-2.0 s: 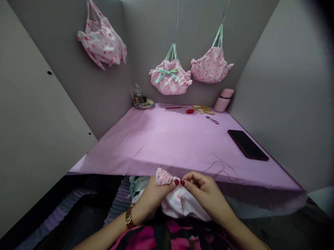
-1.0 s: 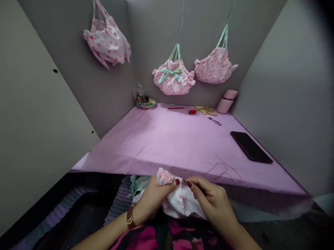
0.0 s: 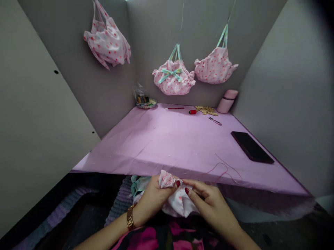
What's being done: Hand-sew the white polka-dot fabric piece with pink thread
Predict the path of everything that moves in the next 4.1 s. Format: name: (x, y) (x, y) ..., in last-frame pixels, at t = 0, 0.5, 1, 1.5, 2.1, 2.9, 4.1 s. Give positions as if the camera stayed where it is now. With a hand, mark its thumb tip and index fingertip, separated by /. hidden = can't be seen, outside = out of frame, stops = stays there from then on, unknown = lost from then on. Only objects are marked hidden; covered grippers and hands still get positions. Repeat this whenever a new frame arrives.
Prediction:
white polka-dot fabric piece: (180, 197) (180, 199) (180, 198) (179, 198) (179, 199) (181, 204) (181, 203)
left hand: (181, 183)/(182, 187) (179, 184)/(182, 185) (178, 182)/(179, 187) (178, 182)/(177, 188) (179, 184)/(175, 188) (182, 192)/(180, 193) (181, 188)/(175, 191)
right hand: (187, 189)/(179, 182) (186, 189)/(178, 184) (186, 189)/(178, 185) (185, 189)/(178, 185) (185, 189)/(179, 187) (186, 192)/(183, 193) (186, 190)/(180, 190)

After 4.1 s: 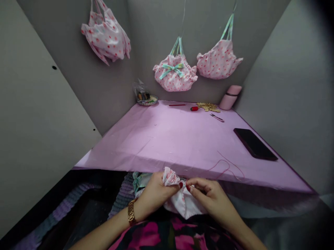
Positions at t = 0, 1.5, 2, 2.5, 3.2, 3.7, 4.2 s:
white polka-dot fabric piece: (182, 199) (182, 196) (182, 198) (182, 197) (189, 199) (200, 199) (198, 199)
needle with pink thread: (185, 183) (186, 182) (185, 182) (186, 182) (194, 177) (194, 182) (194, 182)
left hand: (182, 185)/(176, 188) (183, 182)/(178, 185) (181, 183)/(174, 187) (183, 185)/(179, 186) (188, 183)/(188, 183) (194, 183)/(195, 183) (190, 184)/(192, 182)
right hand: (187, 187)/(181, 187) (188, 186)/(182, 185) (187, 184)/(181, 184) (187, 186)/(184, 187) (197, 171)/(194, 168) unknown

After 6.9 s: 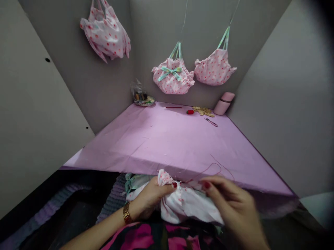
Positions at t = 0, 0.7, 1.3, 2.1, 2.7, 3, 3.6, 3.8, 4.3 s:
needle with pink thread: (187, 183) (182, 182) (260, 159) (201, 175) (216, 194) (258, 224) (213, 188) (201, 179) (181, 182)

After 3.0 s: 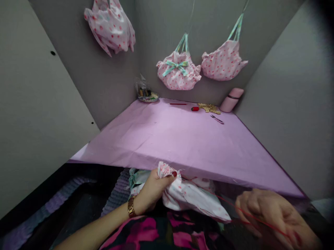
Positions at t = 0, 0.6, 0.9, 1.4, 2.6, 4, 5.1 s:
white polka-dot fabric piece: (186, 194) (187, 193) (188, 194) (182, 195) (181, 196) (182, 198) (179, 199)
needle with pink thread: (271, 225) (220, 186) (207, 177) (187, 179) (185, 181) (185, 183) (181, 182)
left hand: (177, 175)/(178, 174) (176, 175)/(177, 172) (181, 177)/(180, 176) (182, 179)/(180, 180) (182, 182)/(181, 185) (183, 186)/(181, 186) (184, 185)/(184, 186)

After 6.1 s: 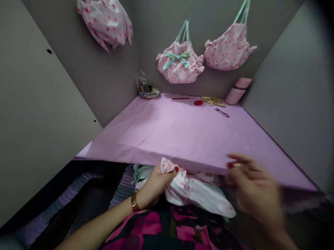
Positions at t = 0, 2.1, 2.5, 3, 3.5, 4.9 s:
white polka-dot fabric piece: (190, 190) (187, 185) (181, 182) (183, 182) (183, 185) (185, 187)
needle with pink thread: (228, 165) (206, 168) (191, 183) (198, 206) (186, 170) (191, 167)
left hand: (179, 171)/(181, 170) (173, 165)/(173, 169) (175, 165)/(174, 170) (174, 165)/(174, 169) (178, 169)/(177, 173) (181, 171)/(181, 174)
right hand: (211, 168)/(209, 158) (197, 172)/(193, 163) (192, 185)/(194, 194) (198, 209)/(201, 220) (189, 172)/(186, 172) (192, 171)/(190, 166)

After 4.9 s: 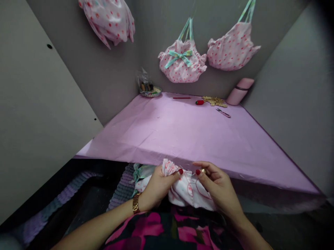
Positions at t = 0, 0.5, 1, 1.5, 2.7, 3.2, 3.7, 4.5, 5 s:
white polka-dot fabric piece: (187, 188) (189, 188) (196, 184) (196, 178) (192, 181) (196, 193) (194, 194) (194, 193) (195, 189)
needle with pink thread: (194, 168) (212, 157) (213, 132) stops
small thread snips: (223, 113) (223, 113) (223, 113) (223, 112) hidden (222, 166) (201, 179) (205, 175) (248, 135)
left hand: (183, 171)/(183, 174) (181, 168)/(181, 170) (185, 161)/(185, 162) (187, 158)/(185, 163) (185, 163)/(186, 165) (190, 174)/(188, 178) (191, 178)/(189, 183) (190, 178)/(188, 182) (184, 173)/(182, 177)
right hand: (194, 172)/(192, 166) (214, 153)/(211, 155) (212, 128)/(215, 130) (222, 116)/(227, 115) unknown

